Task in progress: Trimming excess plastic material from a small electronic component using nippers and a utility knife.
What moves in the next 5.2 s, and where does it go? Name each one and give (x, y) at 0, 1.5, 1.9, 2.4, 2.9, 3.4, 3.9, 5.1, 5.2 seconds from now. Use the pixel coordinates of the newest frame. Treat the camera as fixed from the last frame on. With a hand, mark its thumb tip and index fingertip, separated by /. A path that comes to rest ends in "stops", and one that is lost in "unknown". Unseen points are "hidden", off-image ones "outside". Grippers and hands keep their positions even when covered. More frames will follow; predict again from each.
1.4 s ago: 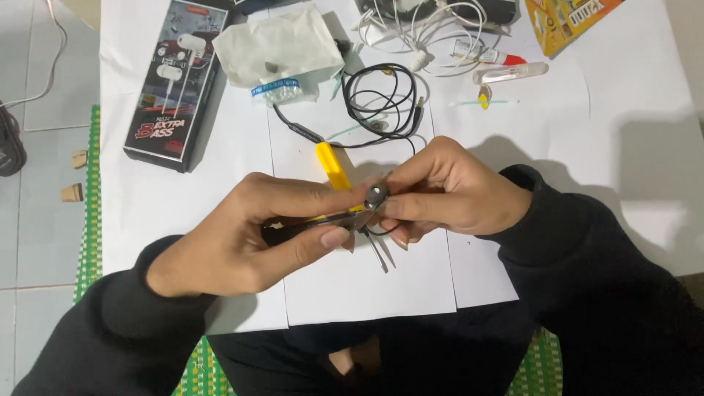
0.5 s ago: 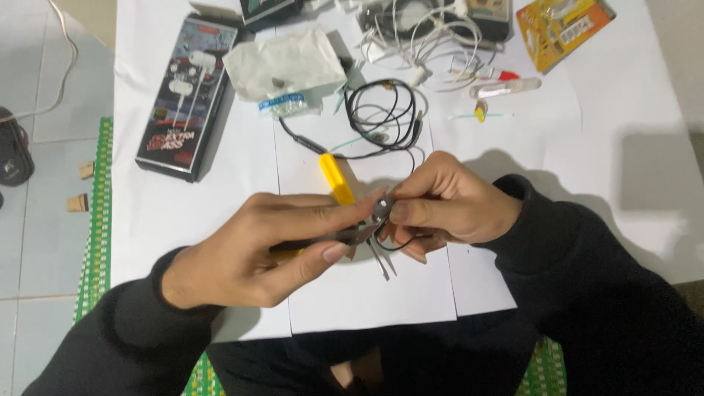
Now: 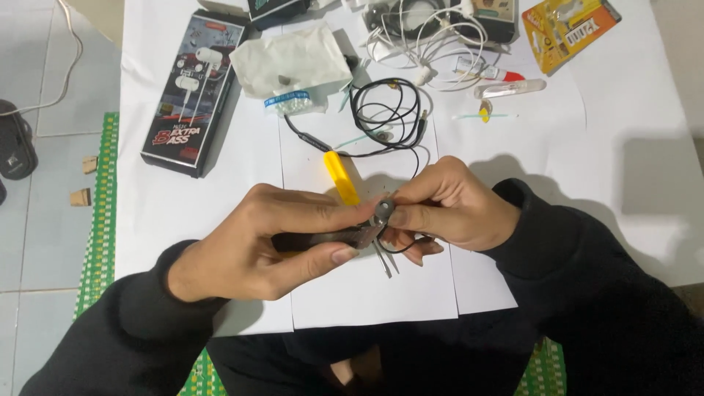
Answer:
black and yellow utility knife: (321, 239) (326, 234) (319, 233) (340, 223) (323, 230) stops
black wired earbud: (384, 210) (381, 205) (380, 201) (378, 198) (378, 196) (376, 202) (376, 201) (375, 208) (375, 208)
left hand: (349, 263)/(377, 218) (342, 249)/(372, 213) (340, 243)/(373, 201) (335, 235)/(367, 196) (353, 243)/(374, 201) (353, 248)/(374, 215) stops
right hand: (393, 222)/(391, 240) (393, 219)/(381, 233) (391, 211)/(378, 225) (392, 210)/(381, 229) (391, 212)/(377, 224) (387, 220)/(368, 216) (388, 222)/(369, 210) (389, 226)/(375, 219) (389, 226)/(370, 215)

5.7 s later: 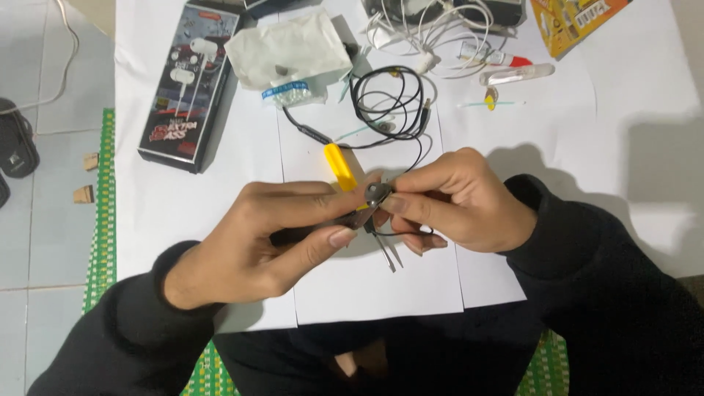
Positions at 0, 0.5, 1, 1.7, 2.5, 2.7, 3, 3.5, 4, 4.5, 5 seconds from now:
right hand: (395, 209)/(387, 224) (393, 215)/(376, 217) (390, 221)/(370, 202) (387, 215)/(374, 205) (392, 212)/(395, 225) (391, 212)/(392, 223) (393, 213)/(390, 226) (394, 211)/(388, 221) (392, 210)/(392, 224) (390, 213)/(384, 227) (386, 224)/(373, 222)

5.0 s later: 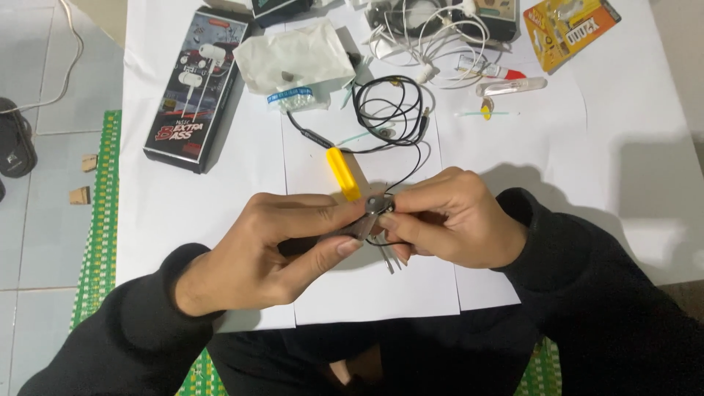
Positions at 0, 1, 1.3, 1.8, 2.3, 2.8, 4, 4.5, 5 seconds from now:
black wired earbud: (380, 205) (375, 199) (383, 202) (380, 204) (381, 202) (381, 204) (379, 220) (380, 221) (374, 217)
left hand: (352, 251)/(373, 217) (352, 245)/(374, 196) (348, 255)/(379, 196) (352, 254)/(381, 176) (353, 250)/(384, 174) (355, 252)/(385, 173) (354, 264)/(392, 199) (351, 261)/(392, 205) (355, 255)/(387, 201)
right hand: (389, 231)/(377, 229) (389, 221)/(380, 219) (395, 218)/(385, 232) (393, 221)/(389, 239) (394, 217)/(396, 239) (392, 218)/(387, 237) (393, 237)/(394, 244) (393, 233)/(385, 233) (387, 230)/(376, 222)

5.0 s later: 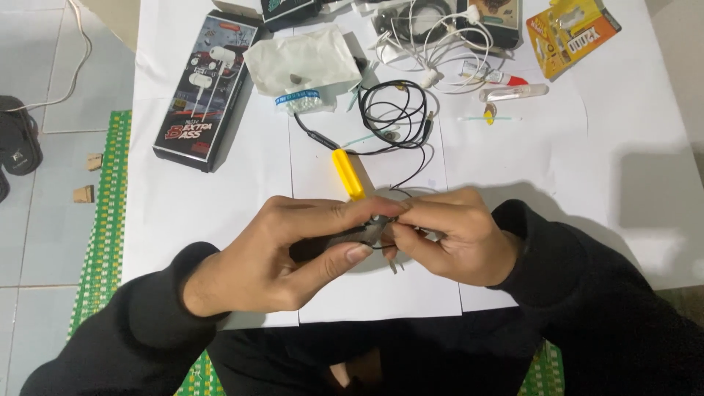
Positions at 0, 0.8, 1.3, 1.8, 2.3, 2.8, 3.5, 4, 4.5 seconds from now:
black and yellow utility knife: (334, 239) (335, 225) (327, 242) (332, 249) (332, 255) (333, 257) (334, 255) (332, 261) (333, 264)
black wired earbud: (381, 220) (383, 198) (392, 203) (387, 210) (387, 222) (386, 224) (387, 223) (388, 230) (390, 237)
left hand: (364, 257)/(396, 204) (364, 237)/(396, 182) (348, 256)/(372, 168) (351, 256)/(387, 186) (353, 271)/(393, 203) (352, 274)/(394, 202) (355, 272)/(395, 203) (348, 277)/(393, 212) (350, 278)/(397, 223)
right hand: (394, 233)/(383, 225) (393, 215)/(386, 206) (405, 210)/(402, 243) (399, 219)/(400, 250) (399, 232)/(394, 253) (399, 231)/(392, 251) (398, 229)/(391, 249) (400, 236)/(396, 255) (403, 240)/(376, 240)

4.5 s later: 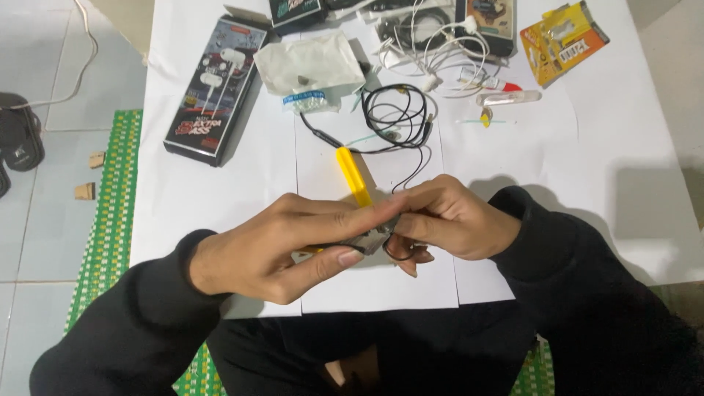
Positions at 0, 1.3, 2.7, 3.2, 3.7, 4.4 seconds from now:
black and yellow utility knife: (337, 243) (333, 236) (330, 221) (314, 223) (319, 232) (331, 245)
black wired earbud: (388, 225) (389, 216) (386, 186) (374, 229) (370, 233) (371, 246)
left hand: (352, 257)/(395, 206) (354, 249)/(395, 201) (347, 233)/(375, 152) (356, 247)/(358, 222) (350, 243)/(351, 228) (331, 258)/(358, 244)
right hand: (400, 228)/(375, 227) (394, 225)/(389, 239) (396, 205)/(390, 224) (393, 237)/(402, 260) (384, 287)/(372, 216) (385, 256)/(378, 246)

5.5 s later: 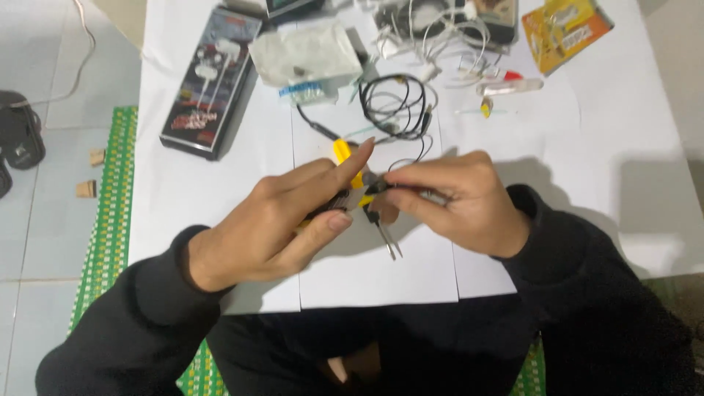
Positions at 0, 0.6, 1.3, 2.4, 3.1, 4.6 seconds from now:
black and yellow utility knife: (333, 205) (333, 205) (324, 211) (325, 211) (327, 210) (333, 226)
black wired earbud: (376, 184) (380, 172) (380, 183) (377, 189) (370, 185) (377, 208)
left hand: (349, 214)/(372, 148) (348, 217)/(372, 159) (350, 230)/(369, 184) (357, 227)/(369, 197) (360, 223)/(364, 187) (353, 245)/(379, 183)
right hand: (394, 197)/(383, 179) (398, 192)/(389, 174) (399, 199)/(391, 177) (392, 204)/(387, 183) (389, 193)/(387, 181) (392, 220)/(381, 214)

